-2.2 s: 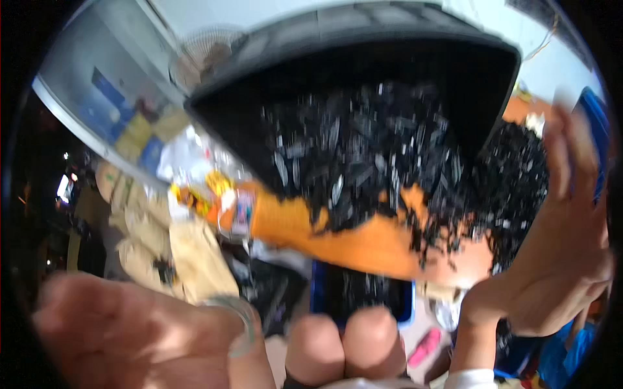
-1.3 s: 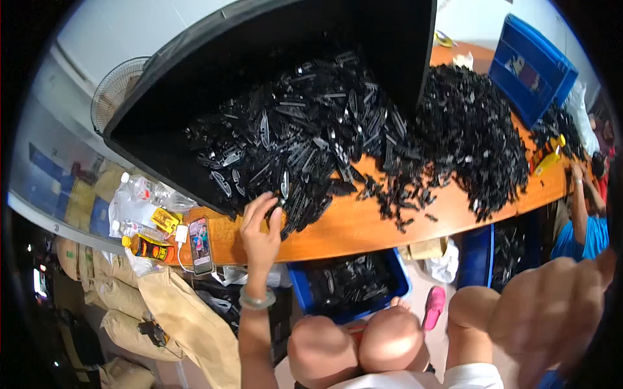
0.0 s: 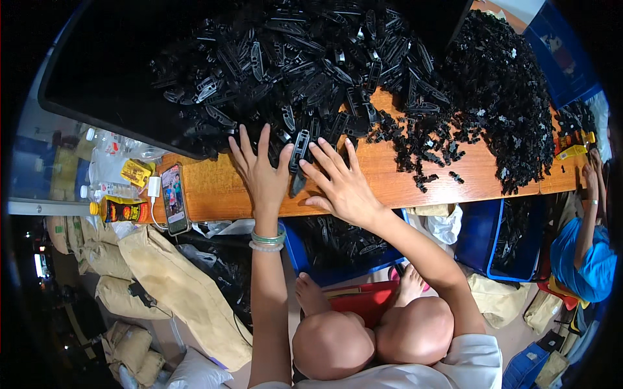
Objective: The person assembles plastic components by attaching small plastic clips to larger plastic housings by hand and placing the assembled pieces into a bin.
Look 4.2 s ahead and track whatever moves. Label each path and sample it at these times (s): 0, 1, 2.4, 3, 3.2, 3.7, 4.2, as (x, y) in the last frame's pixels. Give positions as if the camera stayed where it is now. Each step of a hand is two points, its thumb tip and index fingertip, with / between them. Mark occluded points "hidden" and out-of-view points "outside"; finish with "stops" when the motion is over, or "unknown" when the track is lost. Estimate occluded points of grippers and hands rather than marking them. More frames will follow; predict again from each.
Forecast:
long black plastic housing: hidden (225, 180) (339, 204) (361, 222) (357, 224) (366, 227) hidden
small black plastic clip: hidden hidden (391, 175) (368, 220) (367, 221) hidden hidden
left hand: (289, 147)/(268, 126) (225, 190)/(216, 184) (340, 213)/(335, 196) (366, 230)/(360, 203) (364, 233)/(361, 214) (365, 236)/(366, 223) (334, 175)/(320, 156)
right hand: (307, 202)/(304, 163) (321, 201)/(312, 170) (402, 178)/(398, 168) (378, 220)/(376, 213) (377, 223)/(378, 216) (376, 238)/(378, 220) (414, 179)/(417, 170)

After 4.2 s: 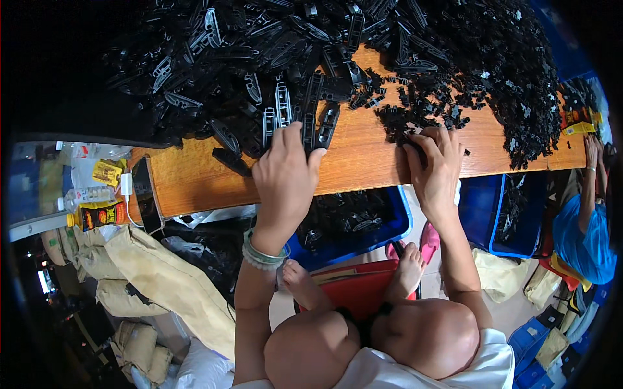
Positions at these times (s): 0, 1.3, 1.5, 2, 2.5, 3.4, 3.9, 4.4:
long black plastic housing: (309, 134) (351, 207) (345, 205) (341, 210) hidden hidden hidden hidden
long black plastic housing: (327, 126) (327, 126) (327, 126) (327, 126) (335, 148) (333, 193) (298, 226) hidden
small black plastic clip: (413, 144) (370, 203) (356, 205) hidden hidden hidden hidden hidden
small black plastic clip: hidden (379, 149) (379, 149) (379, 149) (373, 155) (348, 189) hidden hidden
small black plastic clip: hidden hidden hidden hidden hidden hidden (431, 160) (414, 154)
left hand: (316, 149)/(297, 127) (366, 216)/(359, 197) (358, 215)/(353, 199) (354, 218)/(347, 192) (322, 161)/(318, 146) (342, 203)/(339, 186) (291, 190)/(290, 191) (301, 175)/(289, 173)
right hand: (412, 150)/(416, 138) (379, 211)/(380, 203) (375, 214)/(373, 202) (370, 217)/(371, 201) (387, 166)/(387, 153) (362, 205)/(363, 186) (441, 162)/(434, 142) (420, 166)/(419, 148)

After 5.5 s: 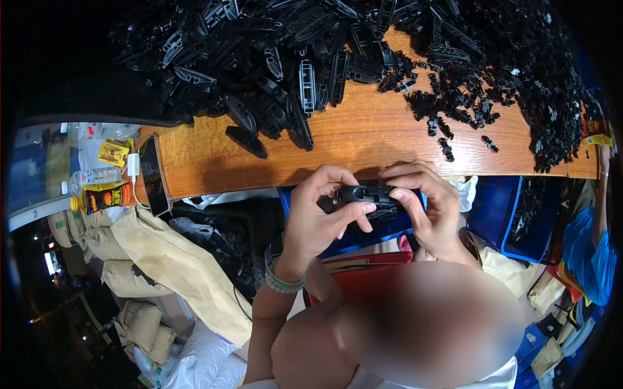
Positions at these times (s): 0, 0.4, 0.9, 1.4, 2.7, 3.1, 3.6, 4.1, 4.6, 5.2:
long black plastic housing: (298, 124) (298, 124) (298, 120) (335, 165) (374, 197) hidden hidden hidden hidden hidden
long black plastic housing: (307, 86) (307, 86) (307, 86) (307, 86) (307, 86) (308, 108) (351, 174) (356, 183) (357, 192) (361, 198)
small black plastic clip: (446, 149) (446, 149) (448, 148) (426, 177) (388, 195) hidden hidden hidden hidden hidden
small black plastic clip: hidden hidden hidden (446, 127) (446, 127) (444, 128) (407, 176) (379, 184) (377, 190) hidden
left hand: (372, 205)/(355, 184) (360, 205)/(351, 193) (305, 136)/(285, 138) (326, 180)/(316, 161) (373, 206)/(373, 192) (315, 120)/(298, 101) (360, 187)/(348, 165) (373, 196)/(366, 173) (374, 205)/(369, 182) (365, 210)/(367, 191)
right hand: (392, 190)/(392, 186) (379, 209)/(383, 186) (445, 155)/(450, 147) (431, 173)/(427, 157) (392, 204)/(394, 188) (450, 139)/(456, 129) (414, 183)/(416, 168) (394, 192)/(396, 182) (390, 195)/(396, 188) (383, 206)/(386, 184)

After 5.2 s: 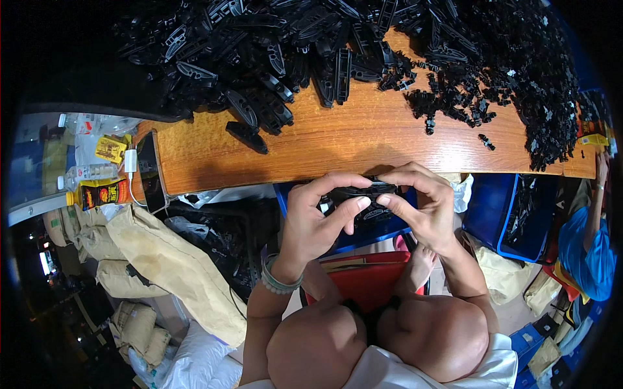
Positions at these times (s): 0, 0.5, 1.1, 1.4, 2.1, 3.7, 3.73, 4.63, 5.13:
long black plastic housing: (246, 137) (239, 138) (330, 162) (371, 181) (362, 192) hidden hidden hidden hidden
long black plastic housing: (342, 75) (342, 75) (342, 75) (342, 75) (342, 75) (359, 139) (352, 145) (368, 172) (369, 191)
small black plastic clip: hidden (428, 115) (421, 147) (389, 172) (376, 192) hidden hidden hidden hidden
small black plastic clip: hidden hidden hidden hidden hidden (414, 135) (408, 141) (382, 166) hidden
left hand: (363, 207)/(365, 188) (256, 146)/(239, 142) (318, 178)/(315, 157) (366, 199)/(362, 179) (373, 205)/(361, 184) (362, 160)/(352, 128) (363, 164)/(353, 134) (372, 186)/(371, 165) (359, 199)/(360, 185)
right hand: (380, 202)/(384, 181) (427, 122)/(439, 113) (432, 150)/(428, 139) (405, 177)/(400, 164) (390, 195)/(391, 187) (425, 141)/(414, 123) (421, 145)/(410, 129) (388, 181)/(391, 163) (388, 202)/(387, 183)

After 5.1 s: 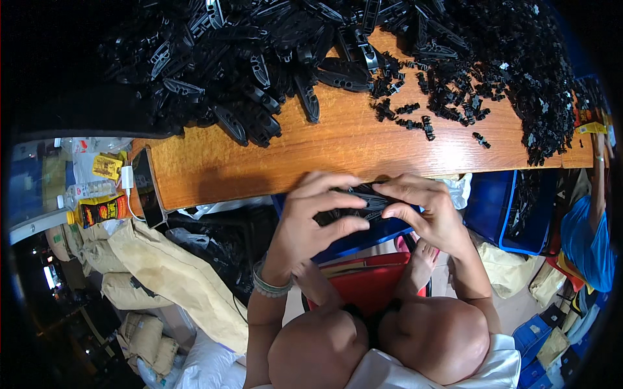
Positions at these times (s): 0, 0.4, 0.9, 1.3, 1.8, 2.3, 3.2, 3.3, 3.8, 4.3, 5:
long black plastic housing: (307, 97) (306, 94) (366, 176) (361, 177) (337, 123) hidden hidden hidden hidden hidden hidden
long black plastic housing: (344, 80) (344, 80) (344, 80) (344, 80) (344, 80) (352, 136) (354, 177) (357, 182) hidden hidden hidden
long black plastic housing: hidden hidden (347, 70) (347, 70) (347, 70) (347, 70) (347, 70) (347, 70) (353, 74) (366, 142) (372, 164)
small black plastic clip: (409, 124) (404, 125) (386, 174) (374, 180) hidden hidden hidden hidden hidden hidden hidden
small black plastic clip: hidden hidden hidden hidden (393, 116) (387, 130) (372, 173) (374, 178) hidden hidden hidden
small black plastic clip: hidden hidden hidden hidden hidden hidden (395, 113) (395, 113) (393, 108) (399, 154) (385, 161)
left hand: (355, 205)/(356, 192) (313, 113)/(307, 97) (365, 194)/(361, 166) (367, 188)/(367, 172) (355, 101)/(348, 103) (354, 137)/(353, 123) (357, 184)/(359, 169) (362, 195)/(363, 179) (339, 90)/(340, 73) (365, 154)/(360, 133) (374, 175)/(372, 159)
right hand: (385, 208)/(383, 188) (408, 134)/(410, 123) (397, 179)/(395, 163) (390, 185)/(387, 172) (395, 130)/(401, 115) (401, 139)/(402, 124) (377, 187)/(377, 162) (379, 194)/(379, 172) (397, 124)/(393, 114) (408, 149)/(401, 133) (390, 172)/(390, 151)

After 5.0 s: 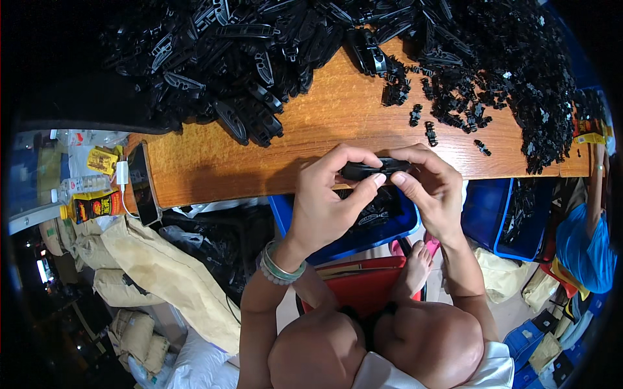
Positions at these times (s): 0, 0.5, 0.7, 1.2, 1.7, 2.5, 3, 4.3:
long black plastic housing: (374, 53) (371, 49) (365, 63) (348, 106) (350, 128) (277, 195) (202, 320) (388, 209)
left hand: (376, 179)/(374, 163) (390, 56)/(364, 48) (377, 59)/(348, 48) (345, 123)/(333, 111) (370, 152)/(351, 149) (277, 203)/(260, 184) (203, 320)/(197, 319) (389, 218)/(386, 195)
right hand: (392, 177)/(392, 156) (392, 109)/(386, 91) (394, 110)/(389, 94) (417, 84)/(411, 67) (374, 134)/(365, 123) (353, 218)/(355, 220) (330, 191)/(332, 184) (433, 222)/(436, 214)

